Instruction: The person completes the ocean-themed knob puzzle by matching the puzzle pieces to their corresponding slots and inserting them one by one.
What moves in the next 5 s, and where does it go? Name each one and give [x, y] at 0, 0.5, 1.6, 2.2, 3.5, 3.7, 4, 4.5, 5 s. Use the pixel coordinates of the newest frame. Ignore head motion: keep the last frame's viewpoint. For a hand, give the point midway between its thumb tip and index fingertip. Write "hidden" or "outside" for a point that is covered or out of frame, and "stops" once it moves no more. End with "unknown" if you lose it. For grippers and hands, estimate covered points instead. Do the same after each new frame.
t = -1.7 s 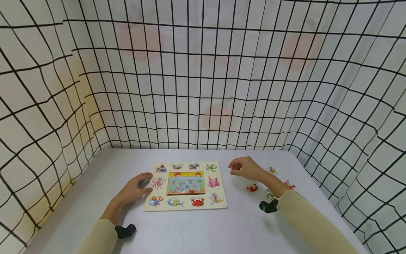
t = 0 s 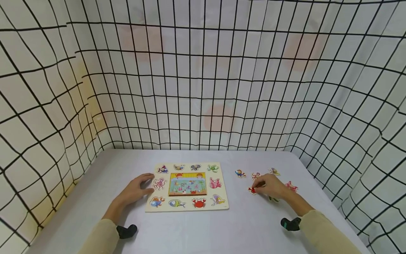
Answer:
red crab puzzle piece: [253, 190] [245, 187] [210, 191] [198, 202] stops
right hand: [255, 189] [248, 186] [215, 192] [201, 201] [202, 202] [206, 199] [217, 192] [237, 185] [255, 183]

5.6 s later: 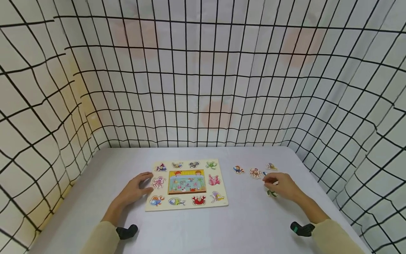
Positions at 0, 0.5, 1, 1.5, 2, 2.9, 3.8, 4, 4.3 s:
green turtle puzzle piece: [271, 193] [271, 193] [270, 191] [267, 188] [264, 186] [245, 175] [221, 167] [214, 166] [210, 165]
right hand: [266, 183] [271, 190] [271, 190] [270, 188] [268, 185] [249, 174] [224, 166] [218, 165] [214, 164]

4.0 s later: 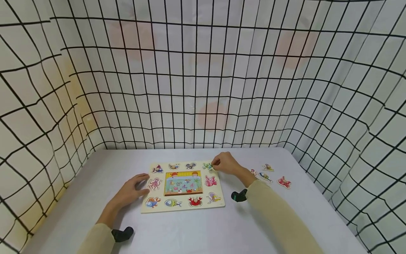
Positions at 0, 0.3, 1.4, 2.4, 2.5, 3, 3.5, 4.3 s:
right hand: [215, 166] [211, 165] [209, 166] [218, 164] [221, 164] [238, 164] [256, 167] [279, 176]

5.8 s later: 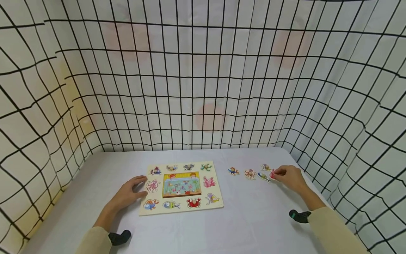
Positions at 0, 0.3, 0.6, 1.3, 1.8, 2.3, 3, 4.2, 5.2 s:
pink coral puzzle piece: [273, 175] [269, 174] [266, 174] [252, 174] [240, 176] [226, 179] [209, 181] stops
right hand: [275, 174] [271, 174] [269, 174] [256, 173] [242, 176] [228, 178] [214, 180] [209, 183] [232, 175]

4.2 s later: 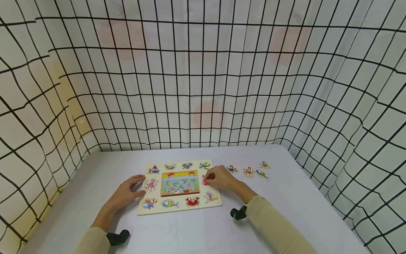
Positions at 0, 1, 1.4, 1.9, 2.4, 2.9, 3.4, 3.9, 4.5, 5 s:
blue and yellow fish puzzle piece: [262, 174] [262, 174] [262, 174] [262, 174] [262, 174] [262, 173] [260, 171] [250, 170] [233, 169] [224, 174]
right hand: [208, 181] [231, 173] [241, 173] [253, 170] [263, 170] [262, 173] [261, 170] [252, 169] [237, 171] [226, 174]

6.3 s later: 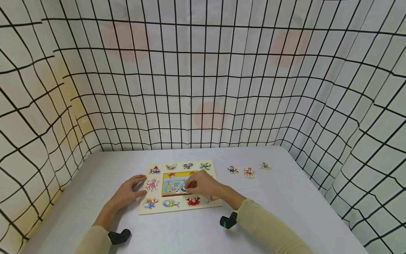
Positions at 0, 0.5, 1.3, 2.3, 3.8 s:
blue and yellow fish puzzle piece: [184, 189] [168, 203] stops
right hand: [189, 190] [172, 203] [170, 204] [194, 185] [255, 162]

